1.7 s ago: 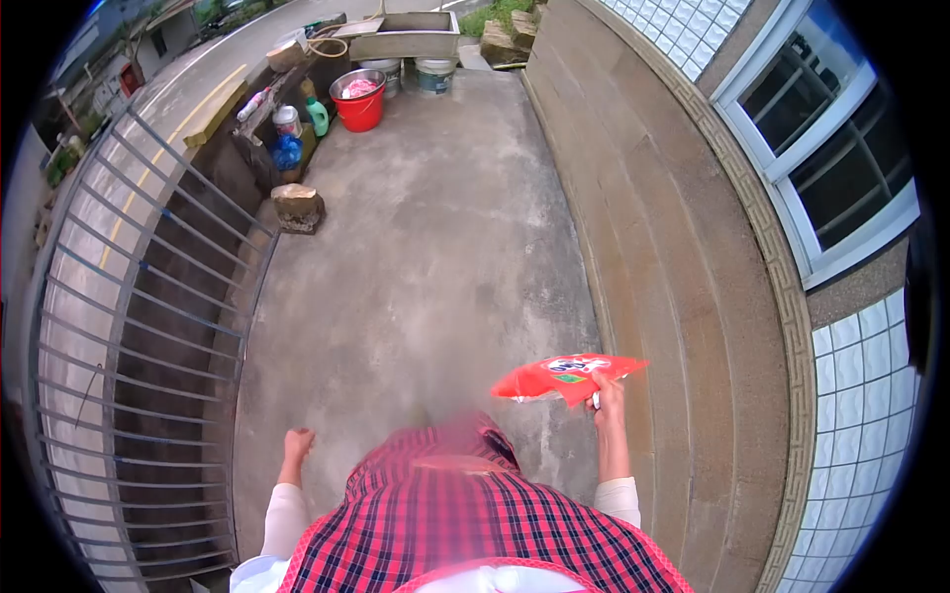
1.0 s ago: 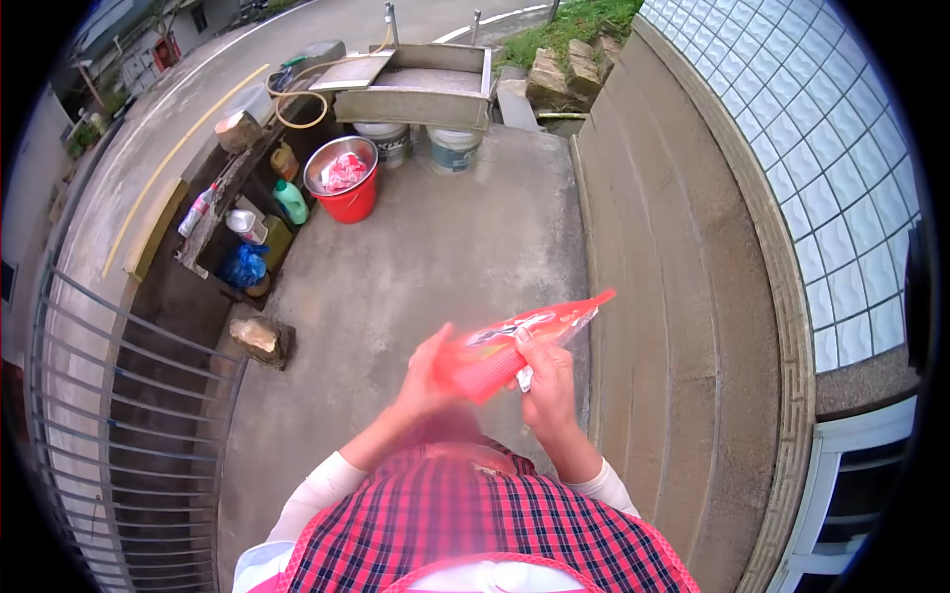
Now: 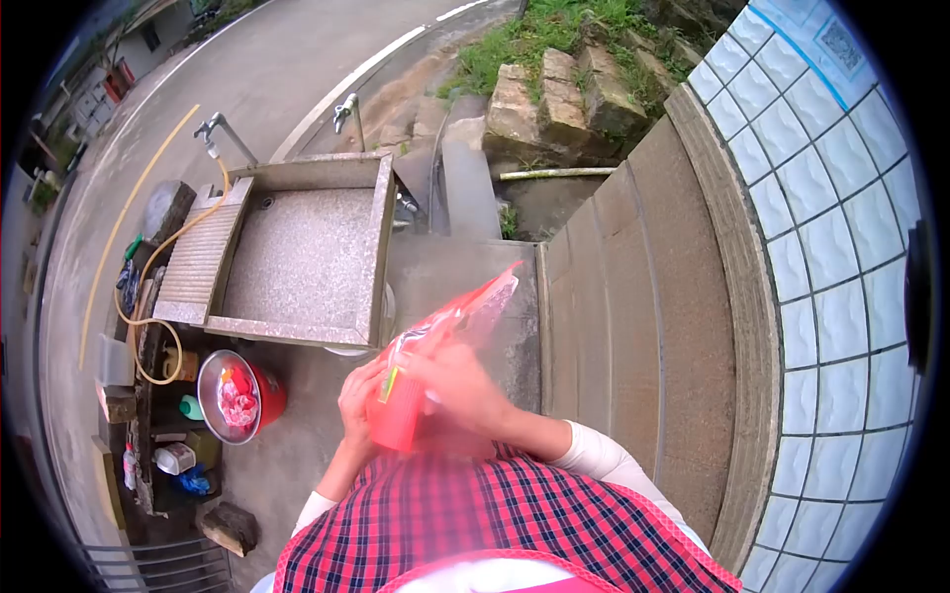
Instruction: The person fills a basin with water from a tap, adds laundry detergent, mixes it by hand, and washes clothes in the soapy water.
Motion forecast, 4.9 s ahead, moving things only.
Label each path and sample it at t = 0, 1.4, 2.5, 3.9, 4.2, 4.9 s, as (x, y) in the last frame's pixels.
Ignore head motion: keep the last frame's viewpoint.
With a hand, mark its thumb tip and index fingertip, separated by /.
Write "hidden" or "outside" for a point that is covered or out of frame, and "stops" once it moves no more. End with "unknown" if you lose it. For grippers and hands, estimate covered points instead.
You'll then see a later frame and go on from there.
red and white detergent bag: (430, 348) (401, 242) (137, 350) (119, 314) stops
steel basin: (229, 396) (229, 396) (229, 396) (253, 404) stops
left hand: (397, 399)/(388, 377) (421, 286)/(407, 283) (136, 385)/(140, 386) (169, 409)/(163, 408) (223, 440)/(220, 444) (227, 435)/(226, 434)
right hand: (403, 352)/(400, 384) (495, 156)/(485, 150) (244, 365)/(245, 360) (269, 394)/(278, 392) (264, 397)/(269, 397) (260, 410)/(266, 404)

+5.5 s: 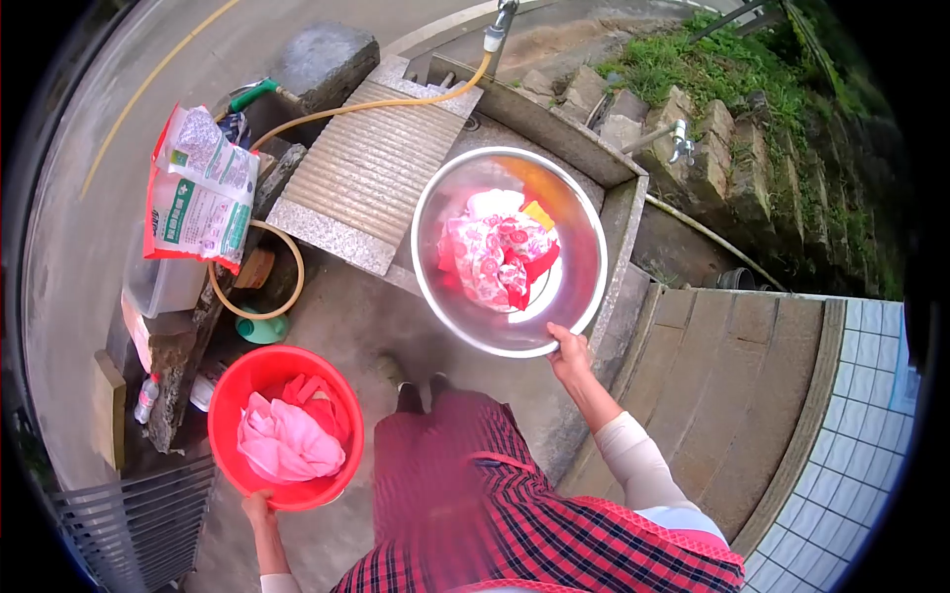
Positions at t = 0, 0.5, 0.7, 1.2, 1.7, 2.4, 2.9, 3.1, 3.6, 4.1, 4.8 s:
steel basin: (509, 252) (534, 236) (541, 221) (551, 199) stops
red bucket with pink clothes: (285, 427) (313, 442) (331, 385) (320, 182) (322, 163) (341, 152) stops
red floral cloth: (497, 259) (497, 259) (497, 259) (497, 259) (531, 191) (522, 286) stops
orange soap bar: (539, 216) (539, 216) (539, 216) (539, 216) (539, 216) (539, 216) (539, 216) (539, 216) (539, 216) (521, 204) (520, 275)
small white cloth: (496, 205) (496, 205) (496, 205) (496, 205) (496, 205) (496, 205) (496, 205) (496, 205) (490, 220) (474, 269) (414, 313)
left hand: (267, 492)/(262, 486) (333, 508)/(331, 499) (437, 346)/(427, 346) (270, 275)/(257, 263) (251, 222)/(246, 230) (519, 200)/(511, 191) (516, 178)/(519, 161) (537, 167)/(543, 156) (533, 195)/(527, 175) (530, 207)/(511, 192) (400, 323)/(362, 318)
right hand: (551, 324)/(552, 323) (548, 286)/(547, 290) (562, 263)/(557, 270) (556, 228)/(583, 205) (552, 195)/(559, 187) (689, 153)/(693, 151) (701, 150)/(693, 138) (699, 155)/(696, 142) (559, 198)/(574, 207) (532, 189)/(553, 180) (524, 304)/(505, 242)

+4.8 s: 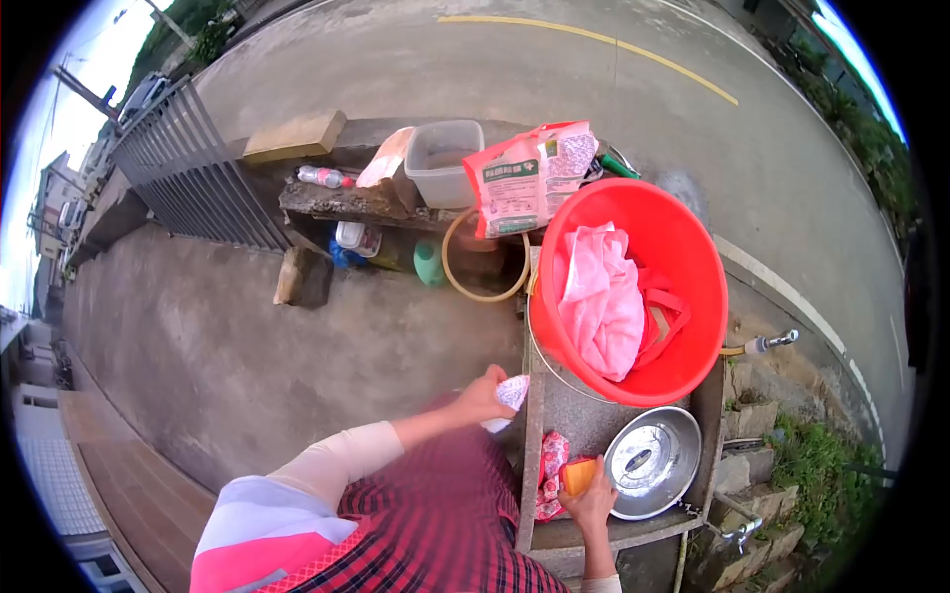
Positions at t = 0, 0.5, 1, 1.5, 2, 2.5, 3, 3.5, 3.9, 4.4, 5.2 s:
orange soap bar: (579, 476) (343, 248) (349, 205) (335, 205) (348, 172) (367, 183) (366, 182) (368, 183) (368, 183) hidden hidden
small white cloth: (506, 400) (317, 241) (357, 137) (349, 168) (289, 269) (285, 290) (280, 279) (313, 291) (410, 431) (531, 524) (564, 513)
left hand: (512, 412)/(501, 379) (320, 235)/(311, 234) (359, 138)/(351, 131) (350, 163)/(347, 158) (282, 260)/(282, 261) (275, 281)/(274, 284) (269, 271)/(269, 270) (300, 287)/(307, 277) (403, 431)/(421, 419) (441, 400)/(447, 394) (451, 426)/(451, 419)
right hand: (562, 493)/(605, 457) (351, 277)/(365, 226) (347, 229)/(373, 189) (331, 227)/(352, 192) (343, 189)/(365, 158) (370, 197)/(380, 160) (371, 198)/(369, 162) (292, 238)/(305, 229) (412, 431)/(442, 422) (536, 526)/(558, 538) (556, 498)/(564, 496)

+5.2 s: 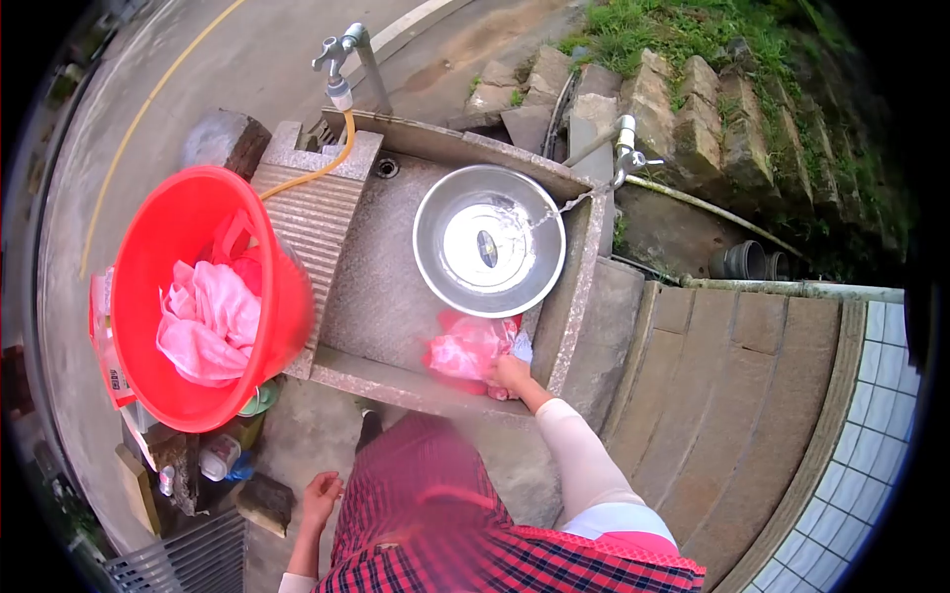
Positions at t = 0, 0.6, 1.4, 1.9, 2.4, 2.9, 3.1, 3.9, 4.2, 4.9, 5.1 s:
red and white detergent bag: (104, 338) (104, 338) (104, 338) (106, 351) (98, 356) (166, 560) outside (472, 349) (473, 325) stops
left hand: (338, 481)/(336, 474) (319, 460)/(319, 453) (228, 368)/(218, 367) (153, 387)/(141, 395) (124, 379)/(122, 374) (159, 587)/(149, 565) outside/(217, 591) (403, 349)/(404, 339) (405, 339)/(402, 331) (412, 329)/(411, 325) (405, 341)/(404, 336)
right hand: (489, 364)/(493, 353) (550, 226)/(550, 232) (221, 357)/(245, 332) (181, 427)/(193, 430) (173, 424)/(180, 425) (286, 532)/(276, 498) (415, 573)/(362, 496) (509, 348)/(497, 343) (499, 326)/(478, 332) (496, 324)/(483, 339) (489, 326)/(476, 336)

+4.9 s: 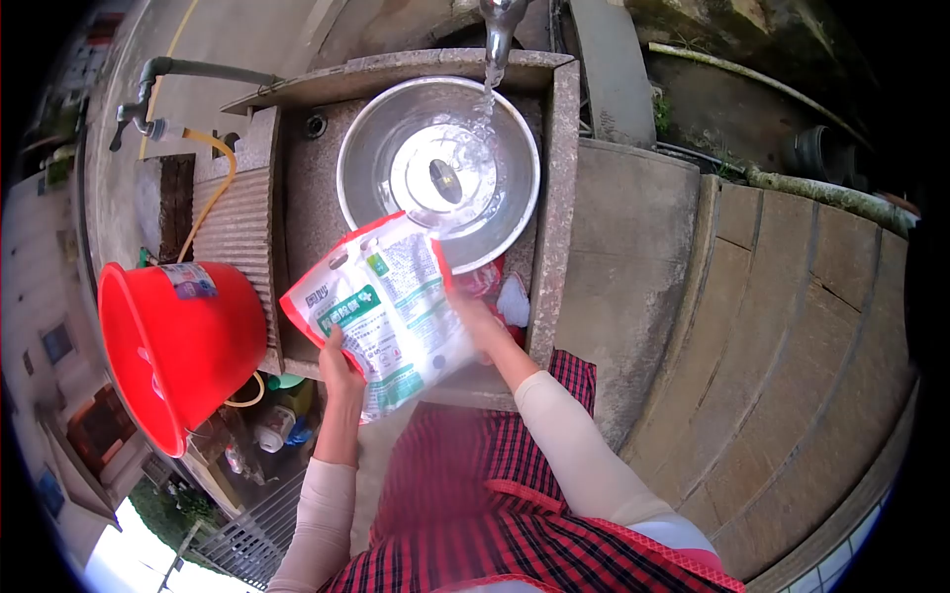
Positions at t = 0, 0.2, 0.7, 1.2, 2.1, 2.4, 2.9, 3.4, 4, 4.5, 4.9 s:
red and white detergent bag: (380, 311) (377, 313) (372, 314) (369, 315) (353, 324) (352, 319) (355, 322) (355, 337) (355, 335) (358, 331) (351, 336)
left hand: (335, 322)/(341, 312) (332, 336)/(338, 325) (328, 340)/(332, 328) (328, 345)/(331, 333) (308, 363)/(321, 346) (308, 357)/(319, 341) (309, 353)/(319, 338) (318, 368)/(332, 353) (320, 365)/(334, 349) (321, 359)/(333, 342) (313, 365)/(322, 346)
right hand: (449, 288)/(448, 301) (443, 289)/(441, 297) (441, 290)/(435, 303) (441, 292)/(440, 302) (423, 301)/(423, 300) (422, 294)/(421, 293) (422, 291)/(418, 292) (419, 306)/(419, 294) (411, 279)/(403, 269) (418, 272)/(409, 261) (413, 290)/(412, 268)

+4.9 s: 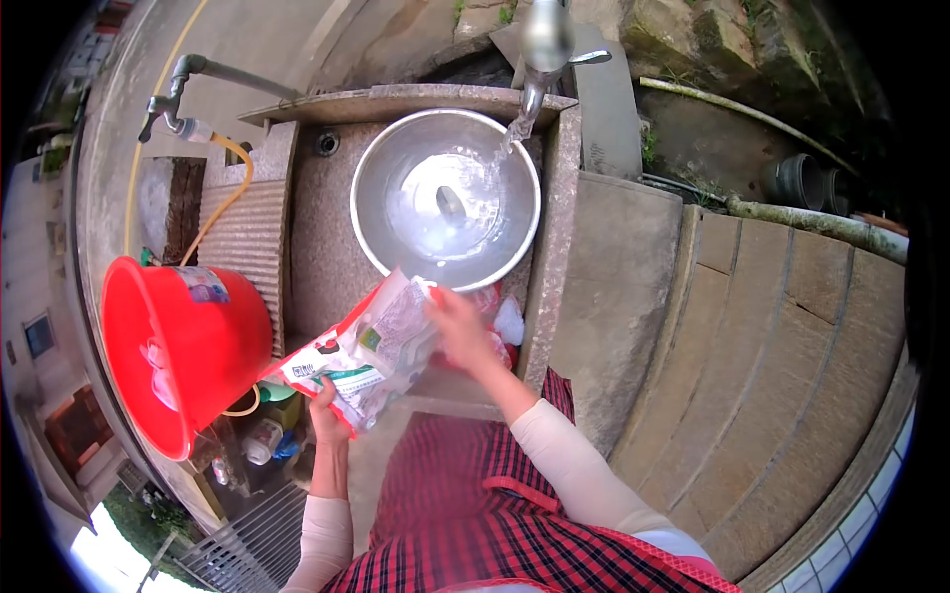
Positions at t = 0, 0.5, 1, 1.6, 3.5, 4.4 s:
red and white detergent bag: (361, 350) (389, 298) (389, 289) (388, 308) (314, 429) (316, 434)
left hand: (324, 376)/(332, 359) (282, 387)/(287, 344) (276, 367)/(292, 327) (302, 479)/(294, 452) (390, 561)/(395, 556) (339, 544)/(342, 543)
right hand: (427, 308)/(425, 288) (350, 456)/(289, 410) (272, 445)/(259, 429) (319, 566)/(296, 543) (294, 467)/(290, 465) (380, 487)/(388, 479)

